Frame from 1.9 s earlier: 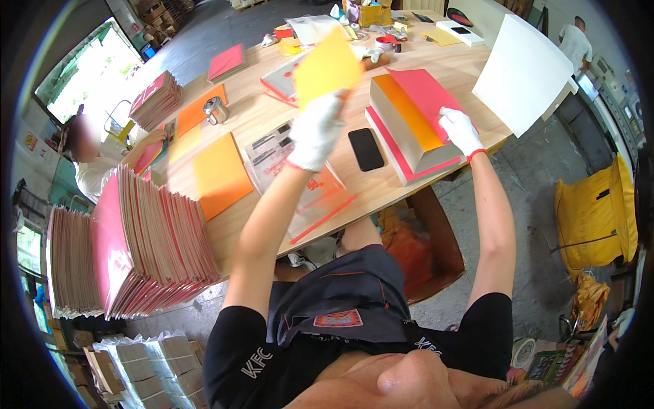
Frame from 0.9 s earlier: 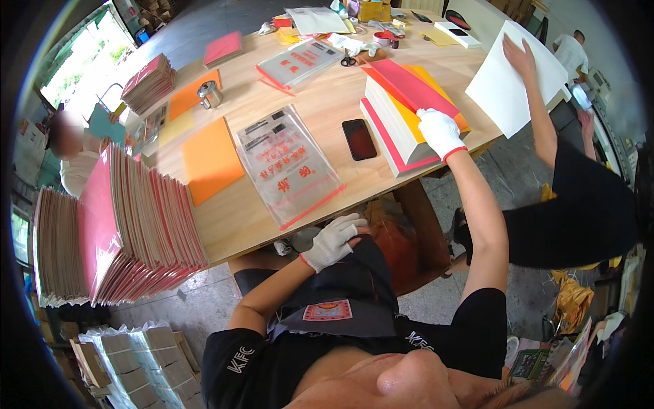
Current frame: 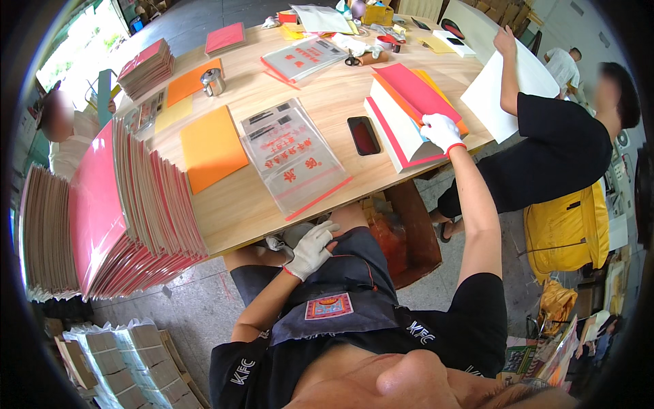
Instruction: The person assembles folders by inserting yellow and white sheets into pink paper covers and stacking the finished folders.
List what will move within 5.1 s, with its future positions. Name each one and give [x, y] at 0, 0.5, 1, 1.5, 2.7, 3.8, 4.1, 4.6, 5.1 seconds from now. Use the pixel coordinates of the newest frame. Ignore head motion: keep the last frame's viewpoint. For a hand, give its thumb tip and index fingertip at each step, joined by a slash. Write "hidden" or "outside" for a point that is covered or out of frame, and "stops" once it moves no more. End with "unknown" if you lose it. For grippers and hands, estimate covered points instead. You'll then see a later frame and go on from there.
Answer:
pink paper cover: [414, 92] [417, 92] [413, 116] [395, 113] [367, 210] [356, 203] [356, 201] [337, 210] [294, 181]
orange-yellow paper sheet: [409, 108] [406, 101] [463, 140] [459, 124] hidden hidden hidden hidden hidden
clear printed plastic sleeve: [293, 158] [293, 158] [293, 158] [293, 158] [288, 150] [287, 146] [289, 149] [293, 156] [297, 184]
left hand: [334, 244]/[338, 234] [335, 246]/[340, 234] [331, 244]/[335, 235] [308, 185]/[307, 163] [301, 191]/[296, 182] [278, 184]/[287, 175] [293, 200]/[296, 186] [335, 206]/[333, 198] [320, 235]/[326, 231]
right hand: [427, 128]/[427, 127] [426, 129]/[425, 120] [437, 167]/[433, 142] [439, 151]/[440, 140] [423, 210]/[411, 198] [402, 226]/[397, 217] [400, 227]/[396, 218] [375, 248]/[372, 238] [336, 223]/[326, 217]

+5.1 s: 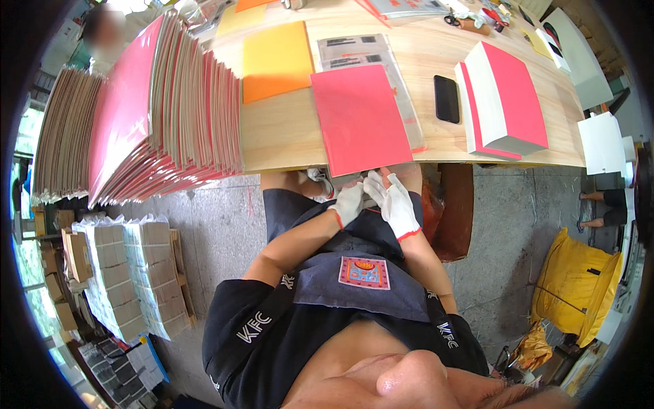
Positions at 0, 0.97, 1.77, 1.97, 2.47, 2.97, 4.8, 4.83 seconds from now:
pink paper cover: [360, 120] [359, 126] [351, 126] [331, 99] [116, 107] [117, 99] stops
clear printed plastic sleeve: [360, 123] [358, 131] [352, 129] [331, 101] [116, 107] [117, 99] stops
stack of clear printed plastic sleeves: [393, 87] [393, 87] [393, 87] [393, 87] [393, 87] [375, 96] [366, 98] [366, 98]
left hand: [366, 184]/[374, 181] [318, 185]/[317, 177] [314, 172]/[315, 159] [296, 175]/[291, 154] [89, 186]/[81, 173] [334, 142]/[335, 106] [330, 90]/[325, 74] [318, 89]/[311, 74]
right hand: [389, 179]/[380, 168] [452, 216]/[456, 214] [403, 169]/[399, 177] [385, 160]/[378, 163] [146, 113]/[148, 125] [388, 148]/[380, 144] [487, 188]/[494, 180] [480, 191]/[487, 182]

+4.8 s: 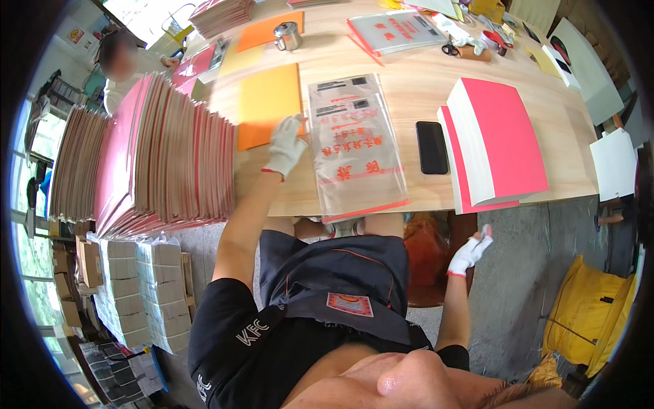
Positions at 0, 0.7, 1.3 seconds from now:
left hand: [308, 137]/[302, 122] [303, 123]/[289, 113] [262, 135]/[269, 135]
right hand: [479, 236]/[487, 227] [420, 231]/[421, 218] [407, 232]/[404, 220]

